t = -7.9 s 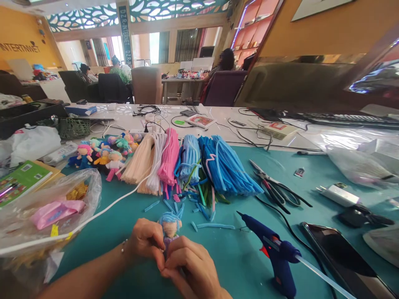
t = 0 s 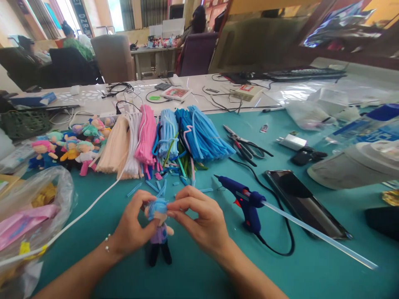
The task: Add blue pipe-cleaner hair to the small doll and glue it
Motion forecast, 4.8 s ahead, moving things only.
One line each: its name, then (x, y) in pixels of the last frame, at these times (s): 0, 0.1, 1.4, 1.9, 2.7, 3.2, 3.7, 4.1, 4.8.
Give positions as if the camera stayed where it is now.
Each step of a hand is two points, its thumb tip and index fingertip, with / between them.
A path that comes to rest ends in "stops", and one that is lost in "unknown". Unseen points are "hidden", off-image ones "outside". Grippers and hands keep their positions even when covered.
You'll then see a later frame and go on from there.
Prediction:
small doll with blue hair: (158, 228) (159, 230) (156, 231) (157, 232) (157, 231) (156, 231) (158, 230) (158, 229) (157, 217)
short blue pipe-cleaner piece: (162, 208) (162, 208) (153, 215) (154, 213) (154, 215) (153, 216) (165, 199) (166, 196) hidden
left hand: (158, 214)/(156, 202) (160, 214)/(158, 203) (146, 212)/(146, 219) (147, 212)/(148, 217) (147, 211)/(149, 216) (147, 213)/(148, 219) (156, 211)/(151, 194) (159, 214)/(155, 201) (157, 221)/(158, 204)
right hand: (168, 205)/(167, 211) (166, 206)/(165, 210) (160, 213)/(159, 222) (157, 213)/(157, 217) (158, 213)/(158, 220) (159, 213)/(158, 223) (173, 194)/(171, 201) (175, 192)/(172, 198) (173, 211)/(169, 219)

